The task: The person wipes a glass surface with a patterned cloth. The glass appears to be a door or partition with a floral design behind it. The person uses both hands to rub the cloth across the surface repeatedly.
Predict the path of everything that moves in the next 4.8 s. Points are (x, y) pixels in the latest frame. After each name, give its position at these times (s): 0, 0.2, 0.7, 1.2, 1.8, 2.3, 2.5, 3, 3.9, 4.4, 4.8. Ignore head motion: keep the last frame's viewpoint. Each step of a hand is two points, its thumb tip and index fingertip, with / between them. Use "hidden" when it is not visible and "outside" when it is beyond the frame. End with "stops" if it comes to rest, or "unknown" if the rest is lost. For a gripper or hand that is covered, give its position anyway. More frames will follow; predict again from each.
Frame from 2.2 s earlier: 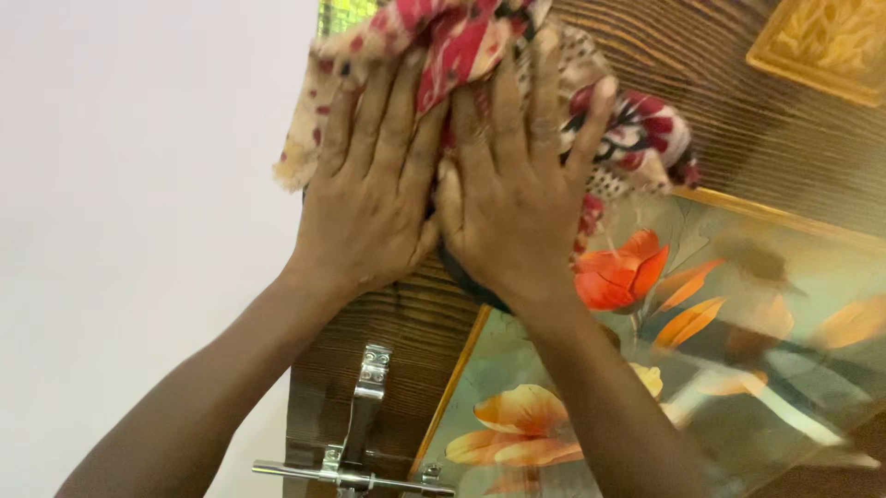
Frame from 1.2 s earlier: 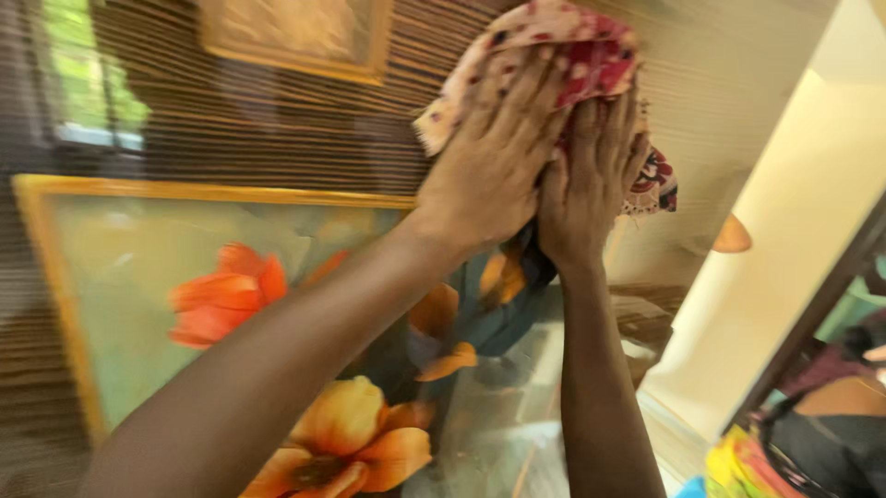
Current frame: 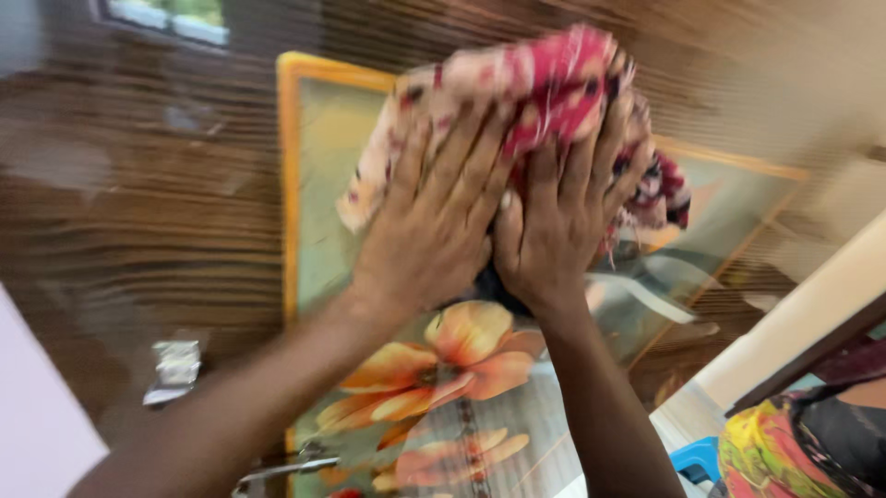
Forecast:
pink floral cloth bunched with dark fabric: (519, 131) (441, 274) (351, 282) outside (65, 150) (315, 202) (374, 279) (636, 98) (770, 101) (736, 265) (684, 437)
left hand: (488, 211)/(498, 137) (417, 337)/(416, 292) (350, 361)/(323, 296) (56, 99)/outside (141, 264)/outside (326, 296)/(289, 217) (383, 345)/(356, 282) (603, 215)/(619, 98) (751, 188)/(796, 91) (704, 339)/(759, 275) (658, 488)/(696, 446)
right hand: (508, 188)/(548, 119) (430, 311)/(453, 257) (343, 324)/(349, 270) outside (30, 227)/outside (311, 253)/(303, 195) (366, 314)/(364, 272) (609, 155)/(655, 77) (761, 133)/(800, 84) (711, 309)/(763, 282) (650, 454)/(694, 438)

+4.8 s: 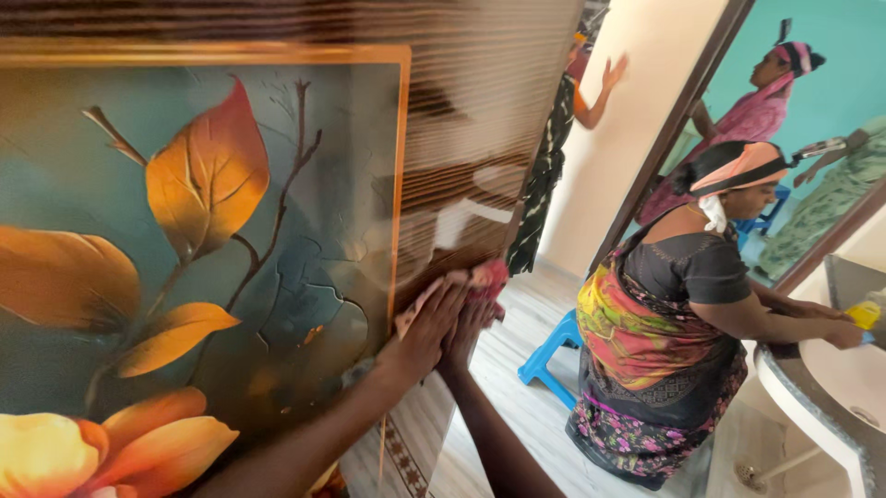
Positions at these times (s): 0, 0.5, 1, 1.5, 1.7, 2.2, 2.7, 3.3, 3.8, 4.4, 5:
pink floral cloth bunched with dark fabric: (460, 293) (341, 333) (85, 380) (317, 249) (383, 289) (457, 216) outside hidden hidden outside outside
left hand: (444, 337)/(463, 293) (330, 390)/(331, 354) (149, 409)/(27, 391) (330, 302)/(314, 263) (384, 332)/(383, 293) (451, 254)/(467, 213) outside unknown
right hand: (444, 319)/(471, 293) (340, 354)/(355, 313) (124, 404)/(97, 386) (338, 265)/(347, 220) (395, 303)/(407, 267) (448, 243)/(471, 213) outside unknown

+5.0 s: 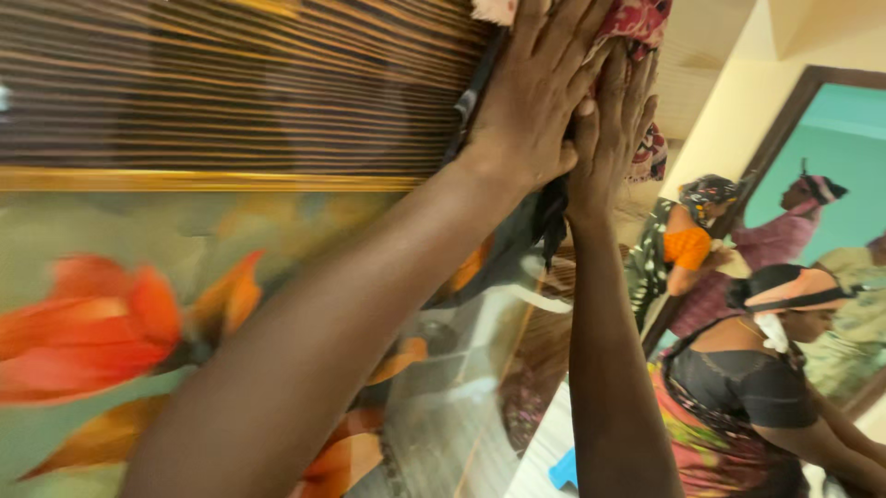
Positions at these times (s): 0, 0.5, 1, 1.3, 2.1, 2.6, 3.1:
pink floral cloth bunched with dark fabric: (595, 62) (562, 153) (542, 208) (450, 230) (244, 448) (322, 362) (435, 329)
left hand: (571, 128)/(610, 23) (549, 138)/(570, 119) (555, 248)/(574, 218) (432, 294)/(432, 221) outside/(276, 449) (364, 388)/(365, 334) (463, 368)/(464, 319)
right hand: (588, 105)/(620, 51) (571, 198)/(589, 170) (545, 254)/(580, 227) (448, 249)/(491, 210) (280, 471)/(308, 417) (377, 370)/(400, 329) (479, 359)/(507, 324)

